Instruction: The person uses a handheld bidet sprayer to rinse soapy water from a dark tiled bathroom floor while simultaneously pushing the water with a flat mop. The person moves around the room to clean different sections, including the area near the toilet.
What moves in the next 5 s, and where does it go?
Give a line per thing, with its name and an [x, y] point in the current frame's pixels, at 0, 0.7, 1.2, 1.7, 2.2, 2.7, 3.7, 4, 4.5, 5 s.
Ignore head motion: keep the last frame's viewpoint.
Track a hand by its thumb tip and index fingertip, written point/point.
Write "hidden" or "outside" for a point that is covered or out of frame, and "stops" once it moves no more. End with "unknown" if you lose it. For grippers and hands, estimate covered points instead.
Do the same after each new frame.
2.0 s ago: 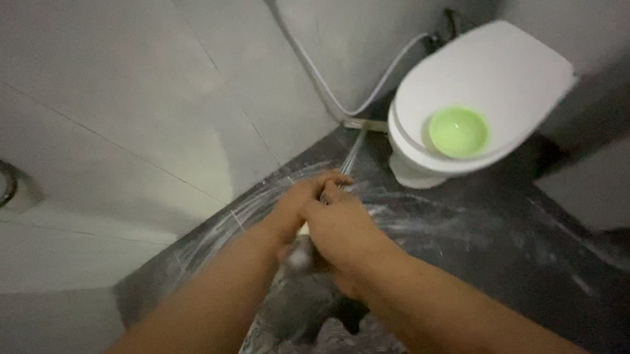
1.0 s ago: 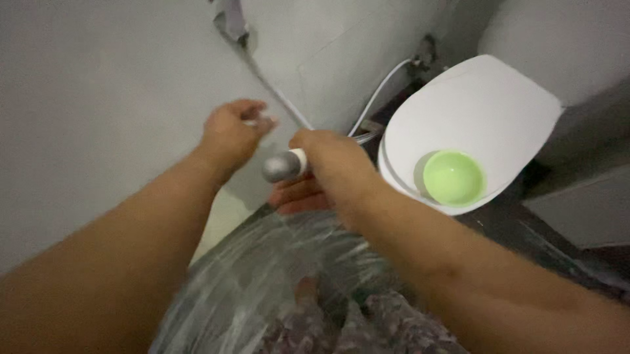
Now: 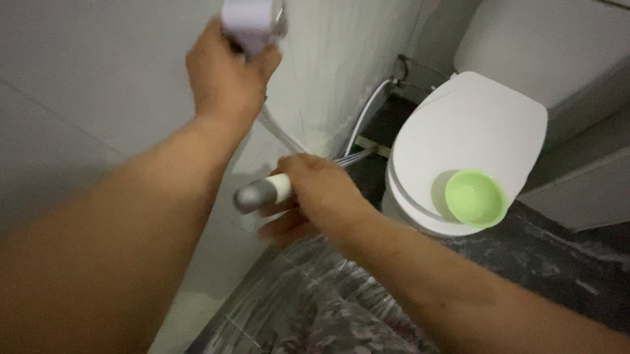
long-handled flat mop with gray pole and green head: [345, 161] [339, 126] [348, 130] [348, 143] [341, 138] [340, 154] [281, 153] [201, 249] [129, 253] [80, 330]
white handheld bidet sprayer: [250, 34] [347, 22] [322, 162] [322, 131] [298, 144] [283, 162] [189, 171] [149, 204] [61, 241] outside
left hand: [278, 42]/[253, 30] [362, 56]/[351, 43] [315, 179]/[329, 162] [316, 159]/[318, 140] [285, 184]/[289, 159] [301, 154]/[301, 169] [205, 206]/[190, 160] [176, 242]/[168, 143] outside outside/[9, 330]
right hand: [285, 162]/[270, 179] [335, 98]/[320, 119] [330, 109]/[328, 126] [301, 139]/[297, 158] [304, 132]/[293, 155] [292, 155]/[286, 183] [220, 219]/[202, 205] [210, 270]/[184, 251] [117, 289]/[120, 270] outside/[13, 328]

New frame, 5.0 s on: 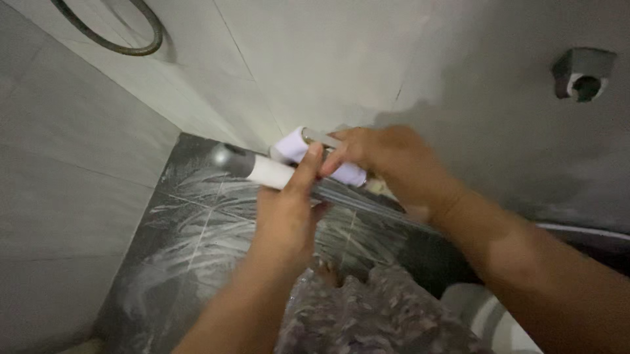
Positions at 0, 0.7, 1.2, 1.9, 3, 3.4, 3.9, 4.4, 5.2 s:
long-handled flat mop with gray pole and green head: [340, 196] [244, 191] [112, 246] [165, 305] [246, 330] [217, 310] [225, 309] [229, 278] [235, 266]
white handheld bidet sprayer: [317, 155] [326, 145] [295, 162] [275, 180] [285, 161] [289, 142] [286, 132] [289, 130] [294, 119]
left hand: [313, 148]/[314, 151] [175, 129]/[207, 140] outside [69, 353]/outside outside [232, 339]/[235, 331] [278, 343]/[264, 339] [241, 306]/[236, 305] [254, 300]/[241, 294]
right hand: [339, 154]/[327, 159] [320, 114]/[305, 139] [285, 140]/[300, 172] [263, 165]/[268, 185] [280, 147]/[283, 158] [289, 128]/[286, 140] [285, 116]/[279, 132] [290, 114]/[285, 128] [294, 101]/[287, 118]

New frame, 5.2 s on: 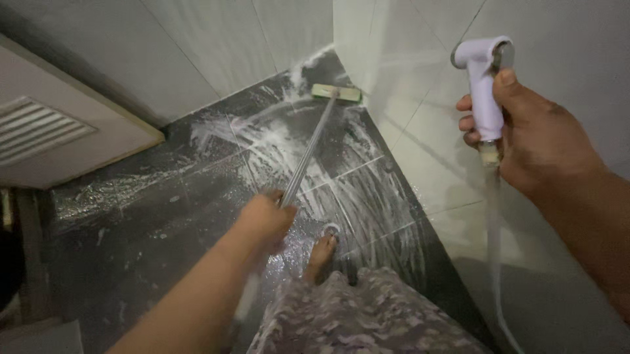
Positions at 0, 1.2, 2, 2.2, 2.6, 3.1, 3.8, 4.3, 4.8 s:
long-handled flat mop with gray pole and green head: [300, 172] [267, 201] [242, 210] [257, 214] [282, 188] [255, 157] [205, 199] [350, 168] [379, 109]
white handheld bidet sprayer: [484, 88] [485, 121] [480, 115] [489, 109] [497, 110] [498, 113] [474, 116] [457, 131] [483, 118]
left hand: [294, 210]/[286, 196] [244, 246]/[236, 232] [217, 291]/[212, 289] [235, 298]/[231, 281] [276, 234]/[267, 216] [248, 176]/[246, 169] [197, 249]/[187, 236] [365, 214]/[341, 183] [419, 144]/[391, 118]
right hand: [512, 69]/[473, 83] [498, 101]/[485, 117] [505, 100]/[475, 111] [515, 97]/[485, 107] [523, 97]/[494, 106] [524, 98]/[488, 110] [489, 103]/[478, 108] [465, 115]/[449, 130] [495, 104]/[480, 121]

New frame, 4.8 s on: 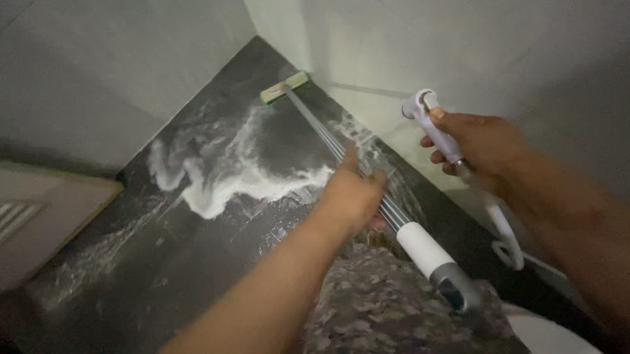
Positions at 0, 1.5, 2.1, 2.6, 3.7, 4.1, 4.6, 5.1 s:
long-handled flat mop with gray pole and green head: [335, 148] [330, 152] [327, 149] [329, 150] [304, 133] [286, 147] [307, 159] [320, 156]
white handheld bidet sprayer: [433, 128] [440, 128] [456, 147] [472, 156] [404, 95] [422, 79] [424, 67] [402, 74]
left hand: [382, 176]/[349, 149] [385, 200]/[332, 189] [381, 193]/[331, 179] [382, 200]/[335, 181] [353, 154]/[321, 138] [329, 161]/[317, 153] [358, 196]/[345, 169] [375, 175]/[351, 168]
right hand: [439, 116]/[431, 129] [443, 113]/[432, 143] [455, 134]/[453, 155] [474, 142]/[474, 164] [419, 81]/[400, 109] [437, 70]/[414, 99] [441, 51]/[411, 76] [423, 57]/[395, 91]

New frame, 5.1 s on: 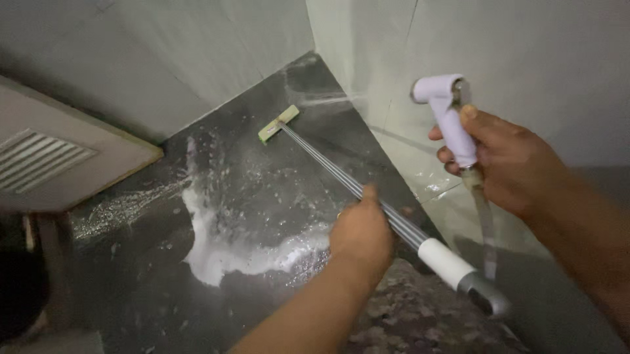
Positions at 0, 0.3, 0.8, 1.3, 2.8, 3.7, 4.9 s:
long-handled flat mop with gray pole and green head: [346, 180] [343, 174] [324, 168] [316, 170] [281, 191] [294, 193] [303, 220]
white handheld bidet sprayer: [448, 119] [435, 132] [465, 114] [487, 102] [463, 125] [462, 124] [414, 153]
left hand: [397, 212]/[374, 199] [374, 212]/[376, 183] [390, 197]/[366, 184] [358, 208]/[357, 190] [268, 230]/[280, 180] [294, 246]/[289, 250] [302, 299]/[290, 312]
right hand: [473, 107]/[437, 133] [455, 117]/[426, 139] [487, 104]/[454, 120] [508, 91]/[479, 96] [484, 112]/[456, 126] [488, 110]/[453, 124] [429, 141]/[409, 156]

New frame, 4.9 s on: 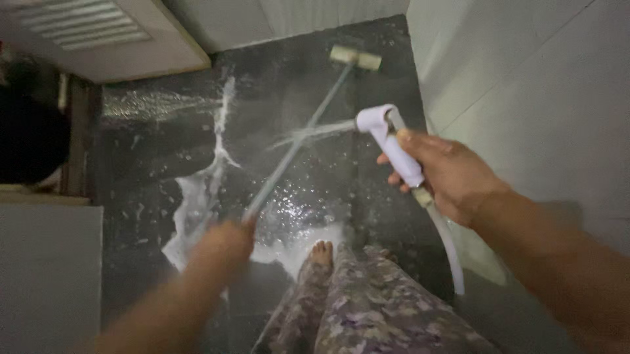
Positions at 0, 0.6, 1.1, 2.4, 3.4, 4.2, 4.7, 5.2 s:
long-handled flat mop with gray pole and green head: [281, 170] [261, 205] [280, 154] [270, 139] [268, 136] [282, 114] [324, 154] [354, 148]
white handheld bidet sprayer: [391, 145] [387, 145] [400, 140] [453, 96] [443, 99] [441, 101] [387, 137] [377, 146]
left hand: [248, 235]/[237, 242] [201, 283]/[199, 278] [250, 186]/[252, 205] [247, 178]/[249, 179] [255, 170]/[254, 176] [268, 147]/[265, 153] [334, 181]/[332, 193] [384, 175]/[382, 191]
right hand: [406, 137]/[387, 146] [403, 132]/[380, 148] [413, 129]/[397, 136] [466, 91]/[462, 89] [456, 90]/[445, 91] [457, 91]/[445, 92] [404, 121]/[384, 123] [395, 136]/[369, 152]

